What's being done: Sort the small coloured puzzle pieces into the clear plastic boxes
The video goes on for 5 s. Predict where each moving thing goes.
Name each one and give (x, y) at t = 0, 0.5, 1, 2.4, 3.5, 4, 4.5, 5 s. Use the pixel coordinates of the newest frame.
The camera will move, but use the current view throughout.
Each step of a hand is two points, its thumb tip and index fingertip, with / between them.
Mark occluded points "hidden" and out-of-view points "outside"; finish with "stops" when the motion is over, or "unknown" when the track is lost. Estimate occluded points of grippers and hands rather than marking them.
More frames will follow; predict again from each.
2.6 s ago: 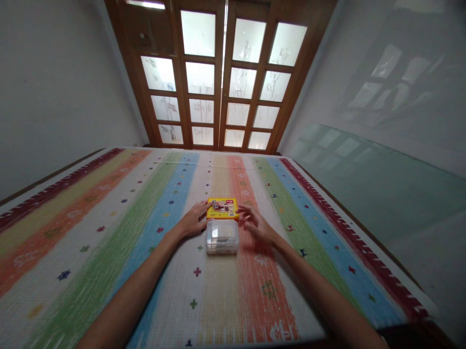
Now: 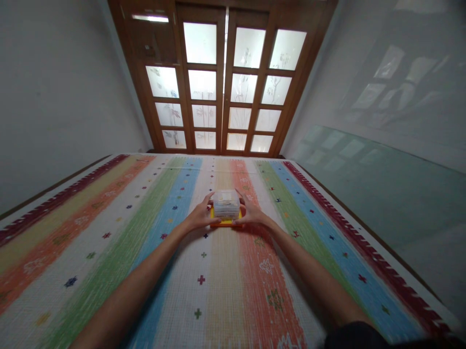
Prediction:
yellow puzzle box: (226, 220) hidden hidden (269, 209) stops
small clear plastic box with yellow pieces: (226, 198) hidden hidden (277, 190) stops
clear plastic box with blue pieces: (226, 211) hidden hidden (272, 202) stops
left hand: (220, 221)/(215, 193) (204, 229)/(201, 235) (204, 234)/(197, 246) (204, 234)/(196, 246) (211, 239)/(215, 222) (213, 248)/(219, 228) stops

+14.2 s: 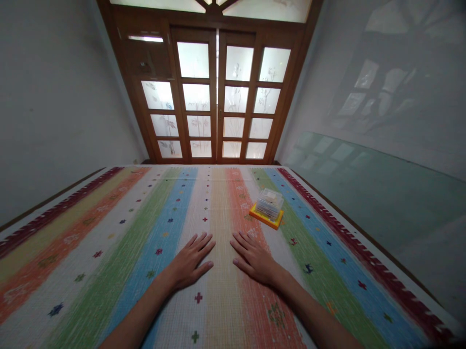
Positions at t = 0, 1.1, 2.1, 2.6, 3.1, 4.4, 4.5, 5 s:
small clear plastic box with yellow pieces: (272, 197) (272, 197) (272, 197) (272, 196) (237, 229) (209, 250) (210, 247) (181, 240)
left hand: (211, 265)/(217, 243) (211, 265)/(217, 242) (212, 264)/(216, 242) (212, 263)/(216, 242) (207, 256)/(206, 230) (211, 263)/(210, 241) (210, 262)/(208, 236) (179, 244)/(172, 220)
right hand: (235, 261)/(229, 243) (234, 262)/(229, 243) (262, 217)/(255, 208) (269, 198)/(269, 191) (238, 233)/(235, 220) (214, 252)/(211, 247) (215, 242)/(212, 238) (232, 232)/(231, 235)

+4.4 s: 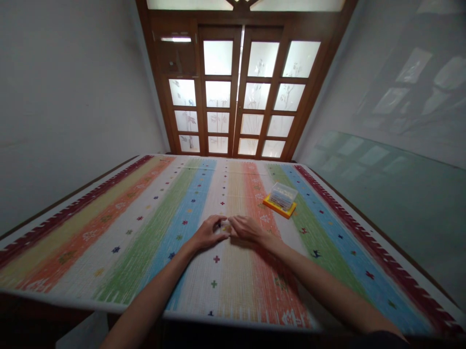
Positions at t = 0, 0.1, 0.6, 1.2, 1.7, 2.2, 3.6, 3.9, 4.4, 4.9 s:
small clear plastic box with yellow pieces: (225, 228) (226, 225) (202, 217) (188, 200) (193, 203) stops
clear plastic box with green pieces: (284, 192) (284, 192) (284, 192) (284, 192) (284, 192) (284, 192) (168, 203) stops
clear plastic box with tan pieces: (282, 196) (282, 196) (282, 196) (282, 196) (282, 196) (282, 196) (245, 229) (240, 229) (239, 230) (236, 233)
left hand: (227, 236)/(227, 219) (227, 235)/(226, 215) (201, 218)/(196, 199) (184, 205)/(187, 192) (185, 208)/(194, 199) (184, 207)/(190, 198) (169, 209)/(166, 208) (189, 209)/(190, 202) (193, 207)/(196, 195) (239, 244)/(237, 221)
right hand: (229, 229)/(227, 225) (231, 221)/(228, 218) (247, 213)/(245, 217) (260, 223)/(260, 228) (258, 222)/(258, 228) (262, 223)/(260, 227) (253, 236)/(245, 227) (249, 238)/(240, 231) (245, 239)/(239, 230) (243, 242)/(235, 233)

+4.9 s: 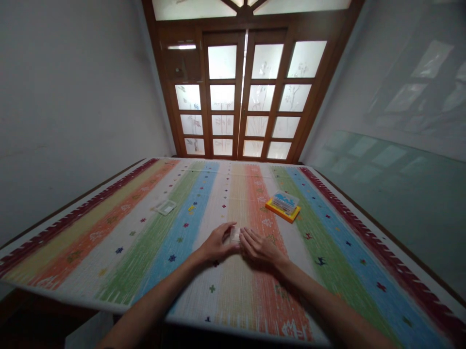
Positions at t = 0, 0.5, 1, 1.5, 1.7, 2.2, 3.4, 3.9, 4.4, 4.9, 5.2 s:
clear plastic box with tan pieces: (237, 237) (237, 240) (241, 250) (184, 200) (179, 199) (182, 199) (183, 193) (182, 196) stops
clear plastic box with blue pieces: (285, 202) (285, 202) (285, 202) (285, 202) (285, 202) (285, 202) (285, 202) (285, 202) (285, 202) (278, 204) (274, 205)
left hand: (239, 248)/(238, 225) (239, 255)/(236, 227) (233, 262)/(237, 227) (183, 210)/(178, 190) (177, 207)/(178, 189) (179, 208)/(190, 195) (188, 197)/(186, 192) (181, 203)/(181, 201) stops
right hand: (244, 247)/(236, 237) (243, 242)/(240, 238) (247, 214)/(243, 217) (252, 222)/(247, 229) (252, 225)/(247, 230) (250, 229)/(247, 233) (249, 233)/(245, 234) (249, 233)/(245, 235) (279, 204)/(276, 202) unknown

